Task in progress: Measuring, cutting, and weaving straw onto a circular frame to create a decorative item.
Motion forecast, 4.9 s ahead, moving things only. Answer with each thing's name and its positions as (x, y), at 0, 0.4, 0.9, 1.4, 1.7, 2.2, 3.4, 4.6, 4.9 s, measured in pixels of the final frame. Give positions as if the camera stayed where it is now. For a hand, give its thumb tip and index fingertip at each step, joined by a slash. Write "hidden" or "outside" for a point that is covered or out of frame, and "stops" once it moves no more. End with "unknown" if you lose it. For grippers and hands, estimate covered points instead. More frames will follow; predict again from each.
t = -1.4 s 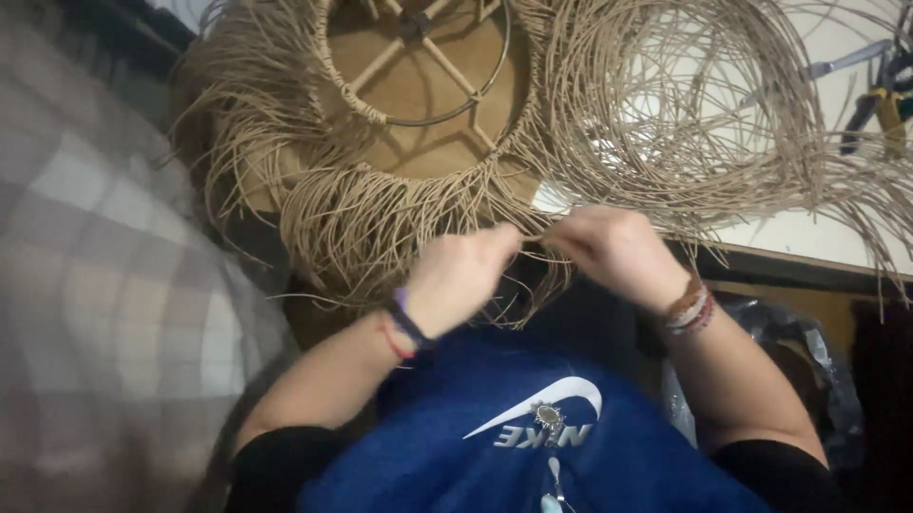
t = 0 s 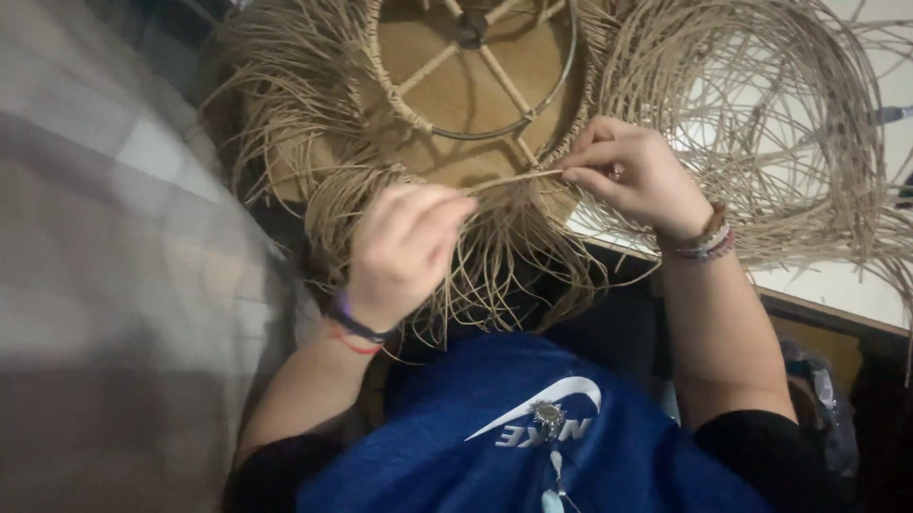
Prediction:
tan straw strand: (492, 182) (441, 138) (488, 180) (527, 146) (492, 130) (465, 185) (488, 132) (448, 143) (419, 180)
left hand: (457, 217)/(477, 203) (476, 206)/(468, 155) (492, 206)/(486, 196) (521, 127)/(517, 138) (461, 132)/(479, 85) (447, 134)/(443, 124) (435, 34)/(435, 85) (430, 154)/(420, 205) (399, 169)/(379, 202)
right hand: (566, 174)/(563, 171) (495, 112)/(501, 118) (518, 171)/(521, 140) (531, 160)/(534, 150) (527, 175)/(524, 167) (512, 182)/(507, 186) (506, 172)/(504, 178) (463, 142)/(487, 140) (441, 135)/(485, 147)

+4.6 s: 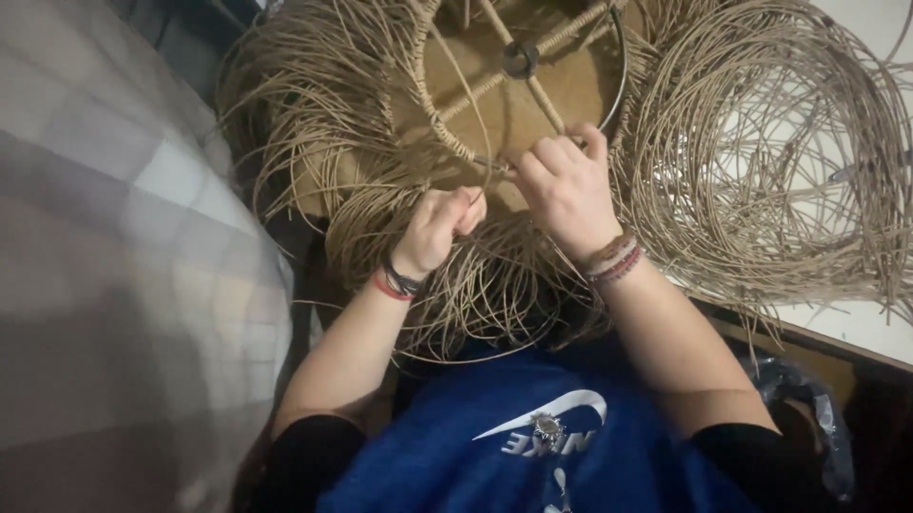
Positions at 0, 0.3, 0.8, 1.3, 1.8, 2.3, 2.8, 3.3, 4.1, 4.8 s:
tan straw strand: (486, 171) (450, 204) hidden hidden hidden hidden hidden hidden hidden hidden
tan straw strand: hidden hidden hidden hidden (698, 234) (711, 320) (676, 324) (666, 302) stops
left hand: (468, 182)/(453, 233) (430, 192)/(407, 224) (404, 239)/(400, 217) (653, 246)/(658, 233) (654, 151)/(670, 170) (627, 219)/(610, 161) (605, 235)/(622, 255) (630, 202)/(641, 215) (660, 209)/(700, 208) (638, 219)/(677, 244)
right hand: (501, 171)/(525, 169) (480, 163)/(524, 177) (558, 203)/(559, 170) (676, 229)/(678, 232) (713, 255)/(713, 248) (817, 264)/(833, 271) (766, 288)/(730, 292) (699, 331)/(675, 332) (679, 313)/(649, 310) (691, 334)/(668, 323)

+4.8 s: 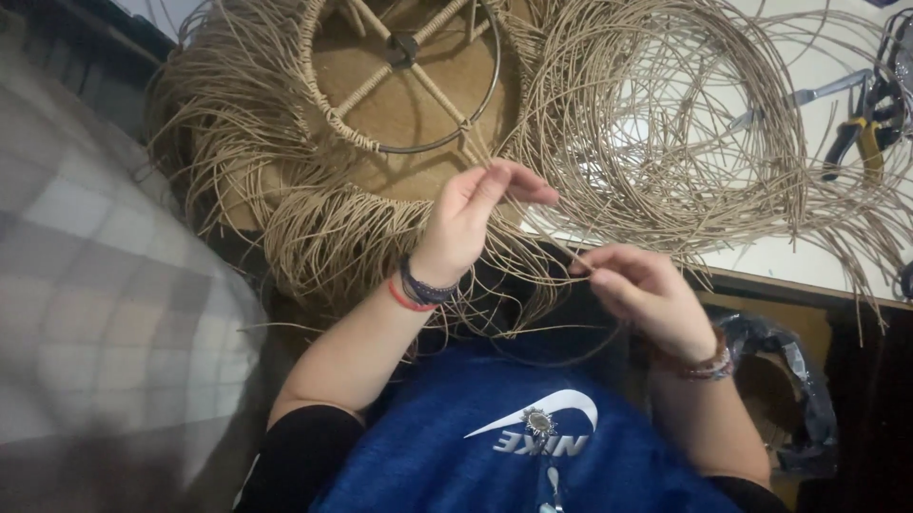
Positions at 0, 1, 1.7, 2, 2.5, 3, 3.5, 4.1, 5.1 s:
tan straw strand: (553, 239) (542, 272) (503, 245) (488, 233) (421, 177) (438, 158) (469, 162) (444, 210) (413, 148)
left hand: (502, 165)/(545, 185) (526, 313)/(527, 228) (442, 233)/(455, 232) (424, 231)/(441, 225) (409, 221)/(413, 206) (441, 183)/(439, 184) (456, 144)/(461, 151) (429, 185)/(435, 161) (358, 68)/(370, 126)
right hand: (593, 276)/(574, 270) (556, 283)/(554, 283) (572, 261)/(574, 267) (568, 255)/(563, 248) (473, 145)/(472, 147) (464, 155)/(476, 109) (475, 181)/(478, 178) (460, 192)/(457, 199) (433, 169)/(443, 186)

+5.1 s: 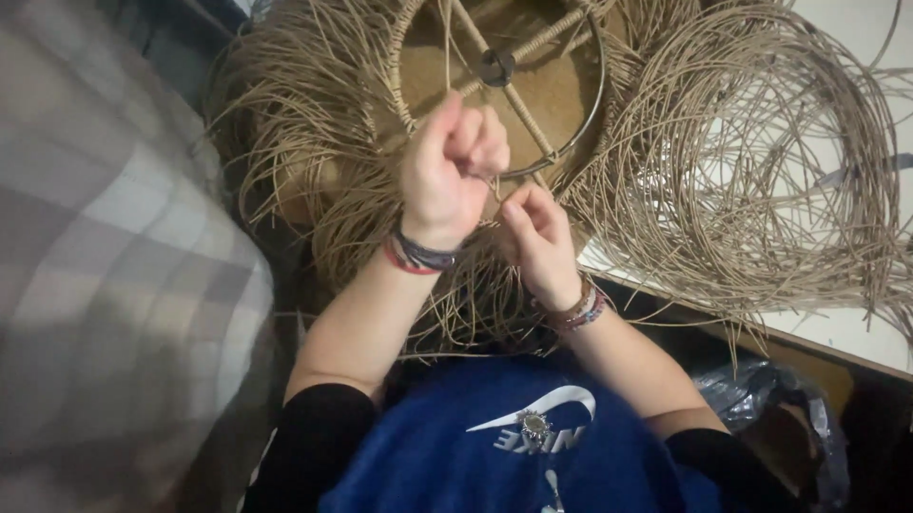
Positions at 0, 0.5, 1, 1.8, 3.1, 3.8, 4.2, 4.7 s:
tan straw strand: (494, 185) (486, 157) (450, 214) (441, 259) hidden hidden hidden hidden
tan straw strand: hidden hidden hidden hidden (624, 355) (668, 317) (672, 323) (623, 292)
left hand: (457, 101)/(457, 161) (424, 29)/(428, 90) (432, 192)/(467, 235) (404, 230)/(378, 237) (578, 207)/(599, 177) (659, 286)/(661, 318) (643, 345)/(631, 365) (629, 247)/(655, 262)
right hand: (507, 204)/(512, 222) (509, 224)/(515, 239) (485, 266)/(486, 264) (465, 174)/(508, 185) (773, 312)/(834, 323) (647, 344)/(647, 330) (747, 224)/(714, 205) (619, 312)/(598, 309)

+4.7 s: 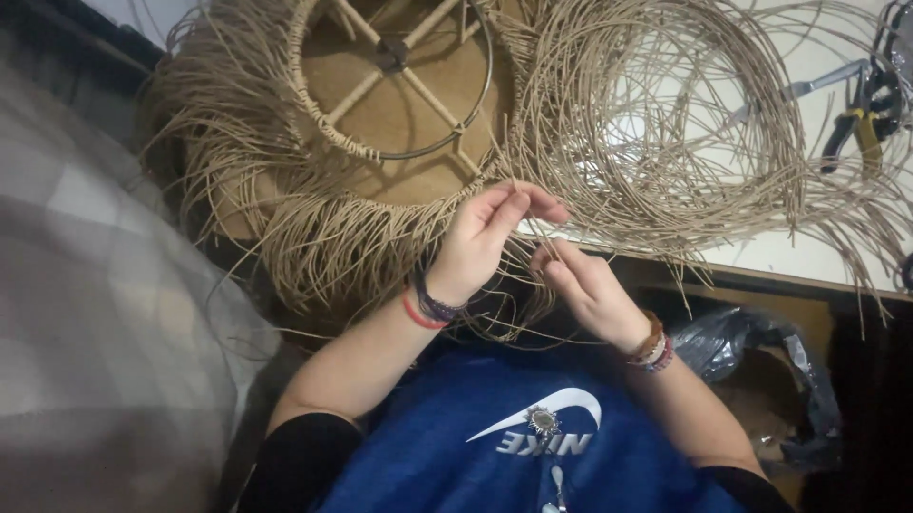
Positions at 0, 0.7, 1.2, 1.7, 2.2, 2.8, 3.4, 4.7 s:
tan straw strand: (542, 239) (521, 245) (559, 279) (504, 270) (505, 252) (475, 232) (405, 157) (457, 202)
left hand: (529, 191)/(557, 201) (490, 190)/(521, 213) (572, 288)/(586, 221) (461, 279)/(449, 228) (439, 245)/(457, 238) (408, 234)/(424, 227) (435, 202)/(415, 159) (443, 220)/(403, 133)
right hand: (547, 262)/(532, 265) (540, 262)/(531, 274) (551, 270)/(550, 267) (581, 271)/(574, 267) (569, 256)/(562, 263) (541, 250)/(543, 249) (427, 120)/(427, 127) (463, 197)/(457, 198)

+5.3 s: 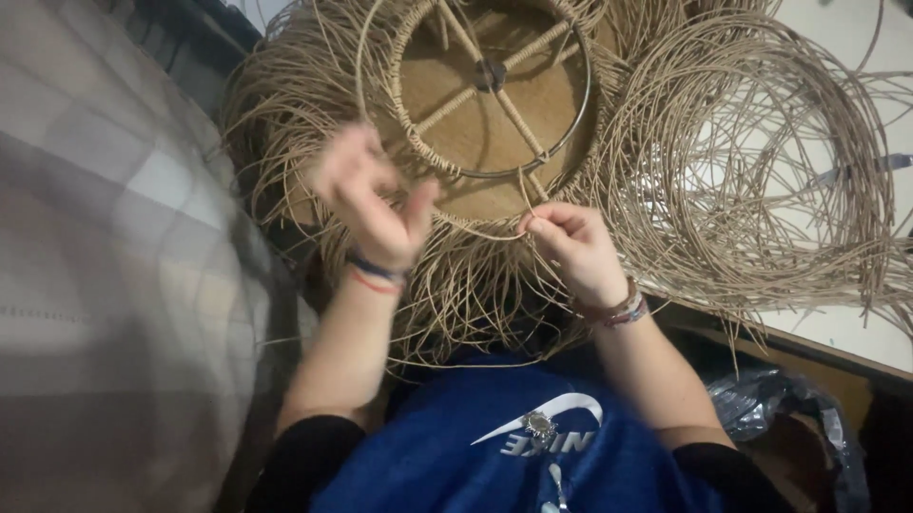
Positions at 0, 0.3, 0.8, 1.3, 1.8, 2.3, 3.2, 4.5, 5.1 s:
tan straw strand: (464, 228) (501, 216) (488, 168) (489, 147) (425, 227) (453, 281) hidden hidden hidden
left hand: (432, 193)/(393, 174) (447, 210)/(479, 240) (405, 55)/(428, 120) (401, 13)/(427, 73) (425, 221)/(439, 267) (429, 220)/(413, 249) (581, 262)/(565, 244) (646, 256)/(665, 260) (632, 279)/(643, 265)
right hand: (526, 221)/(518, 224) (505, 222)/(501, 223) (514, 221)/(522, 237) (513, 223)/(518, 237) (508, 224)/(495, 190) (458, 181)/(491, 181) (643, 259)/(643, 253) (637, 319)/(638, 327) (673, 246)/(640, 265)

